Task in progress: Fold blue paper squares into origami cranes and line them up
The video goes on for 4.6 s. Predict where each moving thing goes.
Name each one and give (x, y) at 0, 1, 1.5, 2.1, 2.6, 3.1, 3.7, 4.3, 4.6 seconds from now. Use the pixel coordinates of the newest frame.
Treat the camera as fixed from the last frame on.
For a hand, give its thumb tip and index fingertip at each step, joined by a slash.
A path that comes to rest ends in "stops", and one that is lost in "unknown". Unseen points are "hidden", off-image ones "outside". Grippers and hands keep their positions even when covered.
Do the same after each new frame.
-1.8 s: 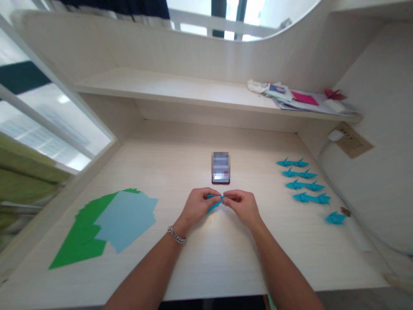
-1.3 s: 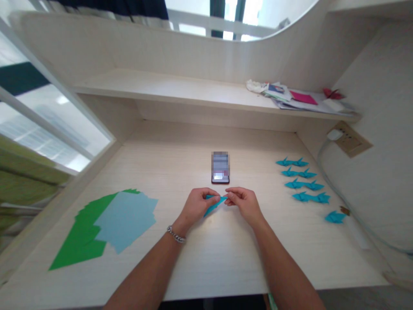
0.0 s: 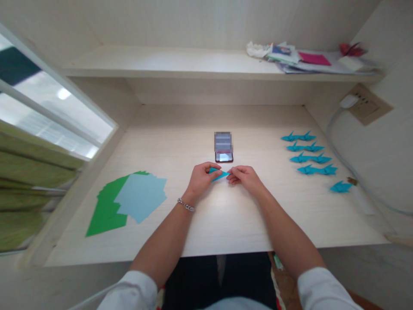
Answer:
folded blue origami paper: (219, 175) (220, 182) (220, 181) (214, 173) (220, 178) (221, 181) (222, 180) (231, 177) (224, 173)
left hand: (222, 172)/(221, 169) (224, 173)/(222, 172) (223, 172)/(223, 168) (215, 167)/(209, 163) (220, 171)/(217, 166) (224, 175)/(219, 168) (223, 173)/(222, 168) (218, 176)/(220, 177) (226, 175)/(224, 167)
right hand: (230, 168)/(228, 174) (225, 176)/(225, 179) (225, 176)/(226, 180) (230, 177)/(232, 180) (228, 177)/(229, 180) (229, 179)/(228, 182) (228, 176)/(228, 178) (236, 174)/(237, 175) (229, 175)/(227, 170)

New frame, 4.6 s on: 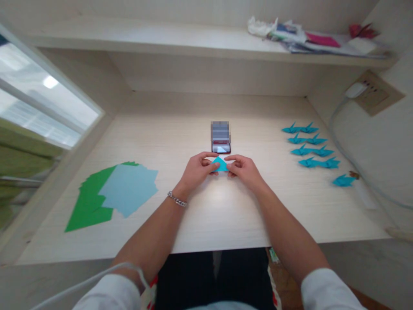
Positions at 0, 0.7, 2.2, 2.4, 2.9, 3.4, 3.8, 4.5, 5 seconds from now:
folded blue origami paper: (220, 164) (214, 154) (217, 160) (217, 160) (218, 160) (220, 164) (220, 166) stops
left hand: (223, 166)/(220, 158) (217, 160)/(214, 148) (218, 160)/(219, 151) (218, 160)/(218, 151) (216, 158)/(218, 150) (216, 159)/(219, 150) (219, 161)/(221, 152) (219, 162)/(222, 153) (223, 172)/(224, 158)
right hand: (226, 166)/(224, 161) (216, 165)/(215, 156) (218, 169)/(216, 161) (219, 168)/(217, 159) (219, 166)/(217, 159) (220, 163)/(217, 158) (220, 164)/(218, 159) (223, 162)/(219, 161) (220, 166)/(220, 163)

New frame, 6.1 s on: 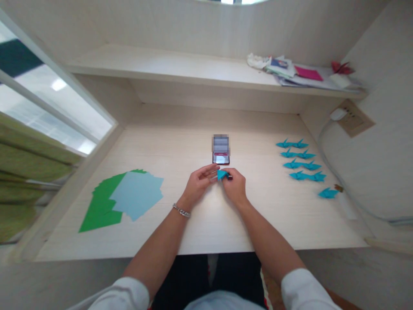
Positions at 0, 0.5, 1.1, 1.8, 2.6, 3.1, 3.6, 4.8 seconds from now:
right hand: (225, 177)/(220, 172) (220, 179)/(219, 174) (220, 180)/(219, 174) (219, 179)/(220, 172) (221, 180)/(220, 178) (218, 181)/(219, 182) (217, 180)/(216, 177) (220, 177)/(220, 170)

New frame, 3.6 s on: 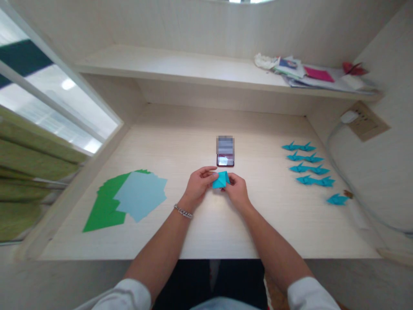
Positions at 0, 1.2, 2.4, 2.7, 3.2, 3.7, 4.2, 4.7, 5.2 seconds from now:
folded blue origami paper: (221, 180) (221, 178) (222, 182) (222, 183) (222, 184) (222, 183) (223, 181) (226, 178) (229, 177)
left hand: (218, 177)/(217, 169) (222, 181)/(220, 175) (224, 182)/(223, 174) (224, 182)/(224, 173) (224, 182)/(225, 175) (225, 183)/(224, 174) (220, 174)/(221, 167) (223, 176)/(223, 177) (221, 175)/(218, 186)
right hand: (222, 183)/(221, 179) (225, 179)/(224, 172) (226, 176)/(225, 172) (226, 176)/(225, 171) (226, 178)/(224, 171) (226, 177)/(227, 171) (228, 174)/(229, 171) (232, 171)/(235, 170) (235, 170)/(238, 168)

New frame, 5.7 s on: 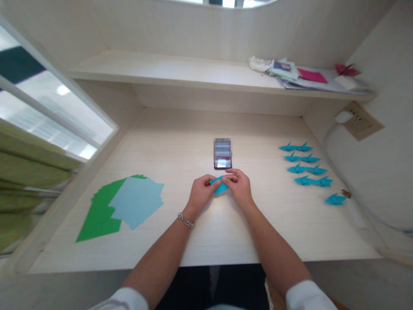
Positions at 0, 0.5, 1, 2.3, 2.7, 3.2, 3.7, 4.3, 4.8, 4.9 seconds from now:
left hand: (220, 182)/(219, 185) (218, 180)/(218, 180) (215, 176)/(215, 176) (220, 179)/(218, 183) (215, 175)/(215, 183) (214, 175)/(212, 170) (215, 177)/(216, 178) (218, 180)/(218, 182) (218, 188)/(218, 186) (218, 187)/(218, 185)
right hand: (223, 179)/(226, 172) (220, 181)/(223, 180) (216, 181)/(221, 186) (221, 179)/(223, 183) (220, 177)/(220, 183) (215, 185)/(219, 189) (219, 185)/(225, 189) (222, 182)/(223, 184) (220, 189)/(219, 186) (221, 189)/(219, 185)

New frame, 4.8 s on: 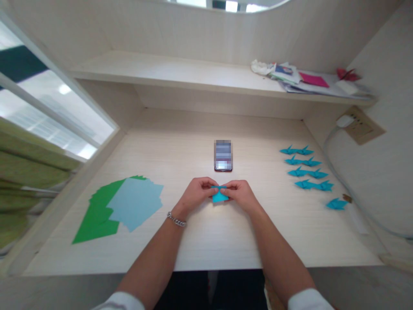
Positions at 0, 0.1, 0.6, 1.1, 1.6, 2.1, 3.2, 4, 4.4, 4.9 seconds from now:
left hand: (219, 191)/(219, 188) (218, 190)/(218, 188) (216, 190)/(217, 187) (218, 191)/(218, 188) (215, 188)/(220, 183) (220, 186)/(218, 179) (217, 182)/(217, 178) (218, 185)/(216, 180) (218, 187)/(215, 180) (218, 186)/(213, 178)

